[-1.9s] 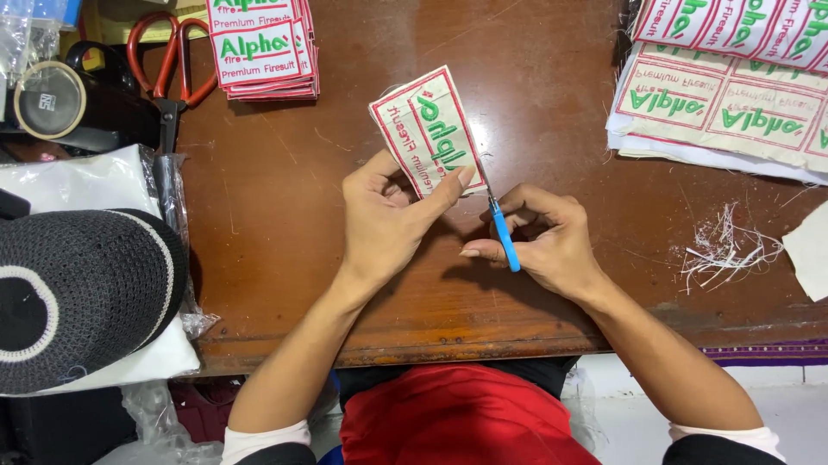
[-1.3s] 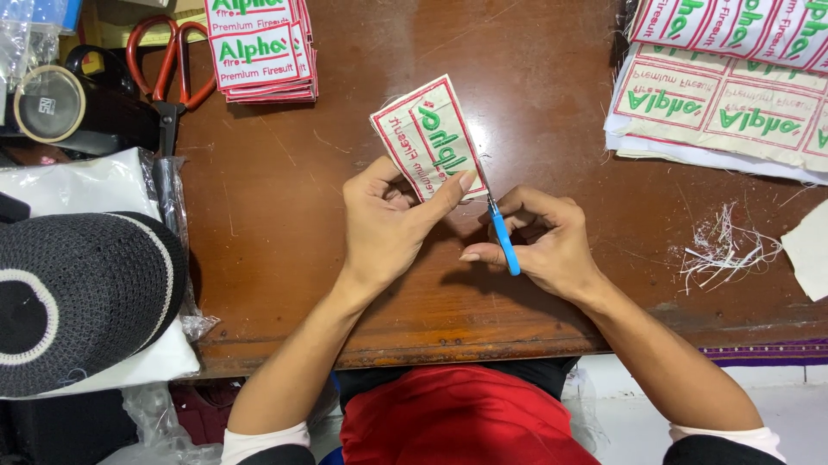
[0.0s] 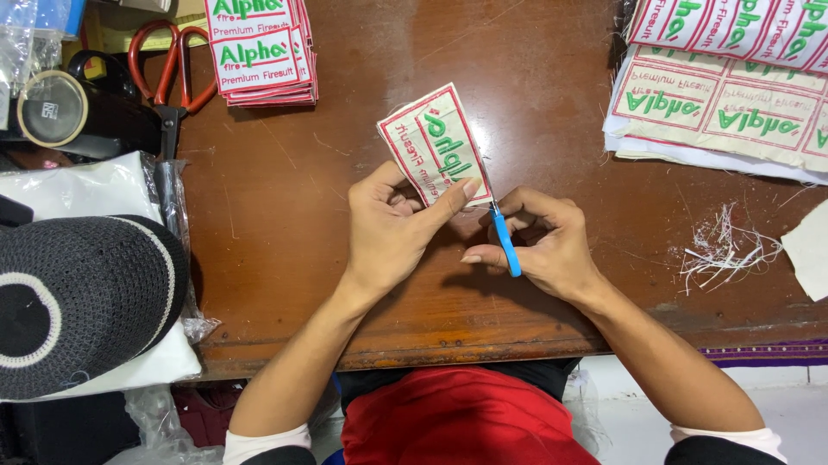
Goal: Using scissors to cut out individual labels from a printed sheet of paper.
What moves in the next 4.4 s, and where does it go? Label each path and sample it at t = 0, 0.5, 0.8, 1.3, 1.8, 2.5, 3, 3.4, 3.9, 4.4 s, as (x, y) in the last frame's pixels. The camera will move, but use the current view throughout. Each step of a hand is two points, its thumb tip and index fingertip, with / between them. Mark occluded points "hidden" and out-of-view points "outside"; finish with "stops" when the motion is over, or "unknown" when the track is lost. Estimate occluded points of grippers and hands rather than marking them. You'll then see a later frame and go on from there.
single Alpha label: (436, 151) (437, 151) (433, 154) (437, 156) (440, 160) (436, 163) (438, 164) (440, 167) stops
left hand: (477, 187)/(457, 164) (479, 186)/(457, 164) (472, 184)/(453, 158) (477, 186)/(459, 160) (478, 188)/(460, 163) (469, 181)/(456, 169) (470, 179)/(459, 172) (473, 182)/(464, 174) stops

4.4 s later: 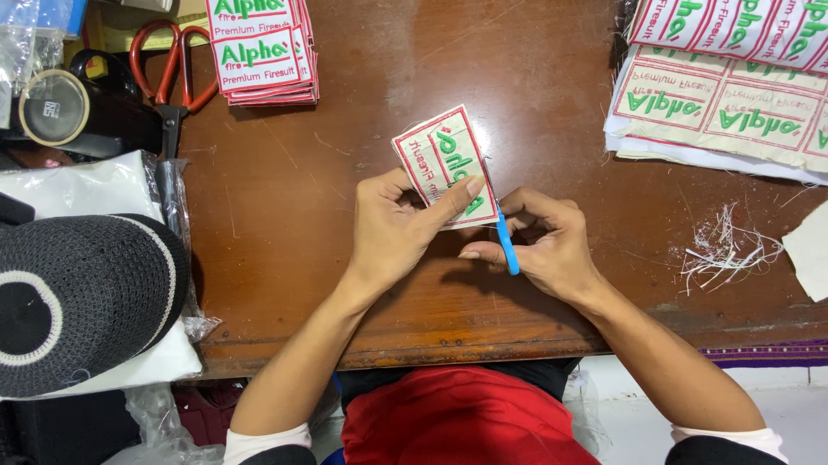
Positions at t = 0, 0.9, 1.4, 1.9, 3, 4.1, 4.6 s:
single Alpha label: (445, 168) (444, 177) (446, 180) (444, 184) (451, 189) (456, 195) (455, 203)

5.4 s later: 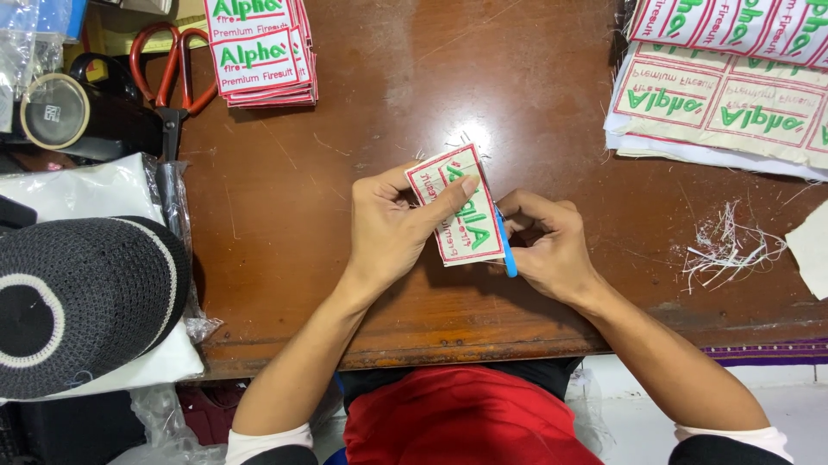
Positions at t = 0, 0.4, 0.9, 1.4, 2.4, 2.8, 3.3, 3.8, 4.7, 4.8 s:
single Alpha label: (455, 205) (452, 208) (454, 211) (456, 214) (459, 218) (462, 219) (464, 221) (462, 225) (465, 232) (465, 232)

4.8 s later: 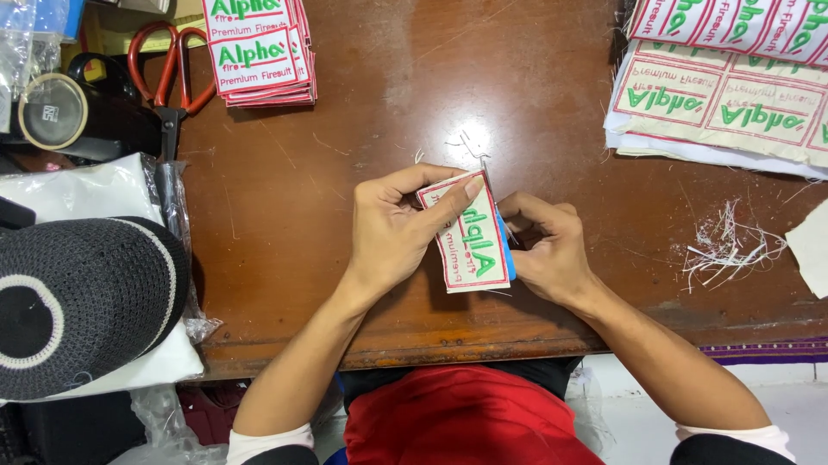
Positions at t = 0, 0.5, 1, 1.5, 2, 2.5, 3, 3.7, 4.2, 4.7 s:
single Alpha label: (464, 231) (467, 234) (467, 236) (469, 240) (444, 209) (402, 205) (386, 214) (451, 222) (469, 198) (448, 161)
small blue-handled scissors: (502, 230) (503, 228) (503, 227) (505, 226) (498, 219) (529, 186) (545, 183) (561, 172) (572, 184) (555, 180)
left hand: (477, 187)/(473, 172) (477, 189)/(476, 174) (479, 191)/(478, 178) (486, 199)/(482, 186) (447, 167)/(444, 154) (390, 139)/(409, 152) (391, 155)/(406, 163) (480, 204)/(477, 145) (461, 188)/(463, 129) (491, 182)/(481, 175)
right hand: (460, 248)/(487, 229) (464, 247)/(489, 227) (465, 247)/(487, 226) (463, 243)/(488, 226) (475, 253)/(490, 230) (496, 201)/(527, 189) (495, 202)/(527, 185) (511, 193)/(536, 176) (519, 185)/(561, 170) (501, 198)/(532, 175)

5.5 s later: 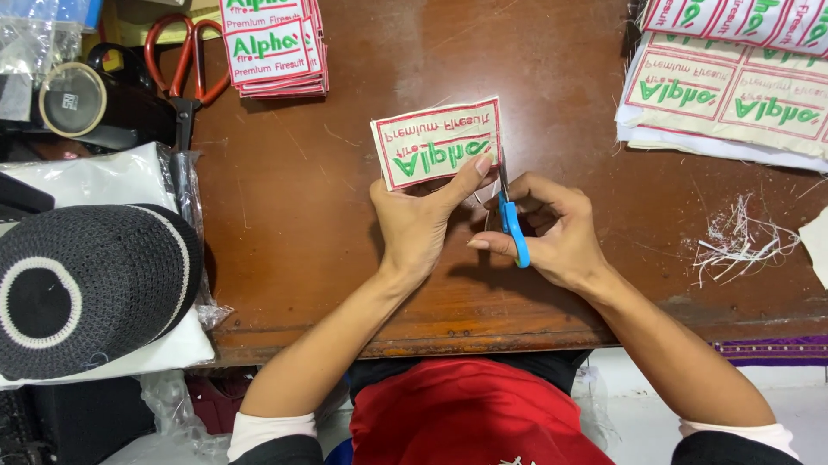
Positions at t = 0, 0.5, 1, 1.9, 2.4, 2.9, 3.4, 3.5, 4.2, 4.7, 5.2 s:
single Alpha label: (437, 143) (437, 143) (437, 144) (435, 146) (438, 149) (440, 152) (440, 151) (441, 153) (441, 153) (444, 155) (450, 157)
left hand: (491, 167)/(458, 138) (490, 166)/(456, 137) (492, 163)/(460, 137) (494, 171)/(459, 140) (495, 174)/(463, 146) (496, 172)/(467, 147) (497, 174)/(468, 148) (495, 173)/(466, 148) (496, 172)/(469, 149) (498, 174)/(470, 151) (505, 179)/(478, 154)

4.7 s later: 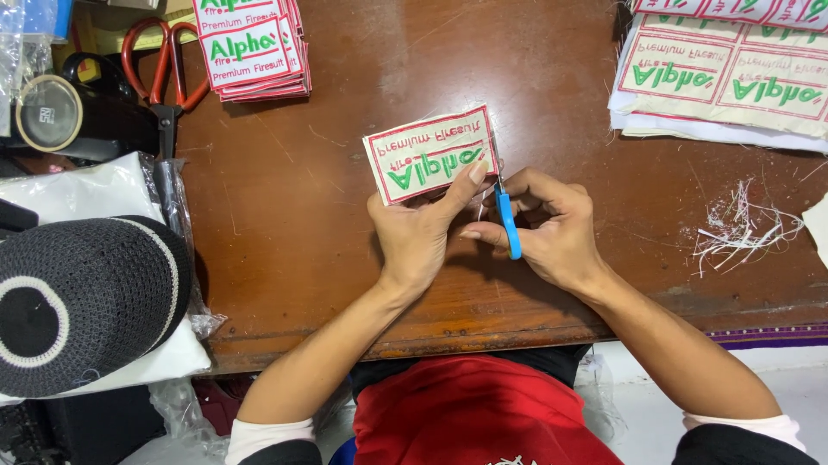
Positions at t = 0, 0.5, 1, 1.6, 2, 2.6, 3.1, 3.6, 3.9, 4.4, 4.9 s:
single Alpha label: (430, 154) (436, 156) (439, 151) (420, 187) (414, 201) (413, 207) (415, 208) (419, 210) stops
small blue-handled scissors: (506, 207) (508, 207) (511, 203) (489, 220) (485, 224) (486, 229) stops
left hand: (486, 172)/(457, 149) (493, 177)/(465, 151) (489, 177)/(459, 150) (445, 175)/(441, 155) (445, 179)/(445, 168) (443, 182)/(444, 175) (446, 185)/(449, 176) (450, 188)/(455, 182) (449, 188)/(453, 182) (455, 190)/(457, 184) (454, 195)/(459, 188)
right hand: (465, 232)/(485, 208) (469, 233)/(491, 205) (469, 233)/(489, 206) (460, 251)/(478, 223) (459, 257)/(473, 227) (457, 261)/(471, 230) (458, 262)/(473, 231) (460, 262)/(475, 231) (458, 256)/(473, 230) (461, 255)/(476, 228) (463, 258)/(482, 230)

